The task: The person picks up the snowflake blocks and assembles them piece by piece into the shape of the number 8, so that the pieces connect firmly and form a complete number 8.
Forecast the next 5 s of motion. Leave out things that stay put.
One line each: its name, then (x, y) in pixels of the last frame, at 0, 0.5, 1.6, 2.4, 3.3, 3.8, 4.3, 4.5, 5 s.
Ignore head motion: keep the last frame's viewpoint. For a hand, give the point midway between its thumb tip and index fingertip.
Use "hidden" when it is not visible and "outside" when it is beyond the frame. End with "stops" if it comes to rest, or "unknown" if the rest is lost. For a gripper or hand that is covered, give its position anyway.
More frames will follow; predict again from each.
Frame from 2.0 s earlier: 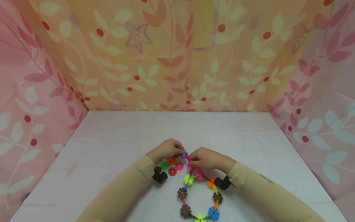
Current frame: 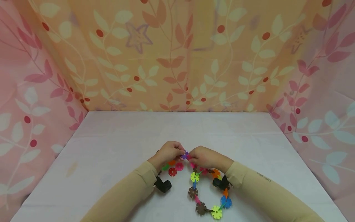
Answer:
purple snowflake block: (185, 155) (190, 153) (197, 150) (195, 150) (192, 150) stops
pink snowflake block: hidden hidden (173, 153) (177, 146) (188, 148) stops
left hand: (184, 154) (184, 160) (173, 162) (175, 148) (187, 150) stops
right hand: (190, 164) (195, 163) (197, 153) (194, 153) (192, 153) stops

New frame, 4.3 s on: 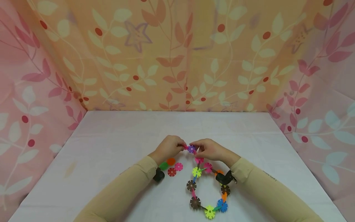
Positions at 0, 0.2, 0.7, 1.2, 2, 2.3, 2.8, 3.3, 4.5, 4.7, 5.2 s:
pink snowflake block: (186, 147) (185, 147) (186, 149) (187, 148) (184, 148) (185, 149) (187, 150) (187, 151) (187, 151) (186, 151) (171, 153)
left hand: (185, 149) (185, 149) (185, 150) (186, 150) (183, 150) (185, 151) (187, 152) (186, 154) (187, 153) (185, 153) (168, 155)

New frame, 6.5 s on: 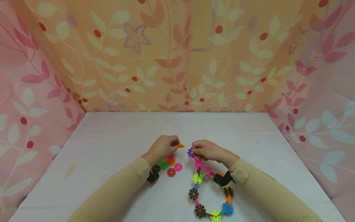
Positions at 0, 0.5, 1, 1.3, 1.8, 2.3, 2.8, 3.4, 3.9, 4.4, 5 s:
orange snowflake block: (181, 146) (185, 150) (185, 153) (184, 154) (183, 152) (184, 151) (183, 151) (185, 153) (175, 150) (164, 164) (164, 165)
left hand: (178, 148) (184, 153) (185, 155) (185, 156) (183, 155) (182, 155) (182, 154) (183, 157) (170, 156) (160, 165) (155, 163)

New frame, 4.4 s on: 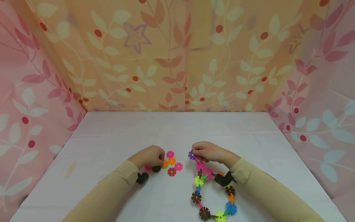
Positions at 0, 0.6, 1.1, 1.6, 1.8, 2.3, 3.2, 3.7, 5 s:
green snowflake block: hidden (156, 160) (154, 161) (175, 152) (181, 153) (183, 153) (182, 152) stops
left hand: (160, 164) (155, 163) (152, 162) (173, 155) (179, 156) (182, 157) (181, 156) (181, 156) (174, 157)

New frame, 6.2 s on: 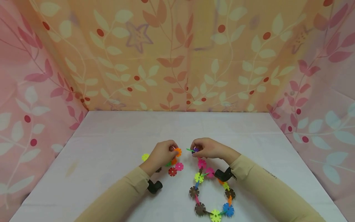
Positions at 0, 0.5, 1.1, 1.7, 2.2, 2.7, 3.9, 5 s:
orange snowflake block: (178, 152) (181, 149) (181, 147) (183, 150) (184, 149) (190, 151) (189, 146) (189, 147)
green snowflake block: (168, 164) (168, 164) (168, 164) (168, 164) (168, 164) (169, 163) (183, 148) (183, 149)
left hand: (177, 153) (179, 149) (179, 147) (180, 150) (178, 148) (166, 165) (181, 152) (182, 152)
right hand: (191, 155) (190, 156) (190, 155) (189, 154) (189, 153) (188, 152) (187, 147) (187, 148)

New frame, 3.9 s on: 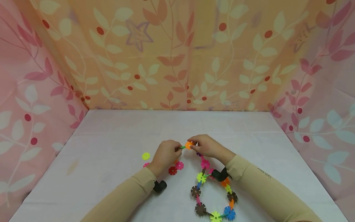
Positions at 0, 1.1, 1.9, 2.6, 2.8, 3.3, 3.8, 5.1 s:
multicolored snowflake block ring: (214, 194) (214, 194) (214, 194) (208, 193) (198, 191) (189, 189) (187, 192) (186, 194)
purple snowflake block: (199, 153) (199, 154) (201, 154) (210, 153) (211, 155) (211, 160) (208, 159) (204, 158)
orange snowflake block: (189, 146) (189, 146) (191, 146) (203, 142) (205, 143) (205, 151) (201, 148) (198, 145)
green snowflake block: (183, 147) (184, 148) (185, 147) (198, 142) (200, 142) (199, 147) (195, 146) (191, 145)
brown snowflake block: (160, 151) (160, 151) (160, 151) (160, 151) (160, 151) (160, 151) (161, 150) (185, 142)
left hand: (181, 151) (182, 151) (184, 155) (189, 184) (184, 179) (163, 152) (161, 151) (184, 143)
right hand: (188, 146) (187, 148) (189, 147) (202, 145) (202, 146) (202, 150) (197, 149) (192, 147)

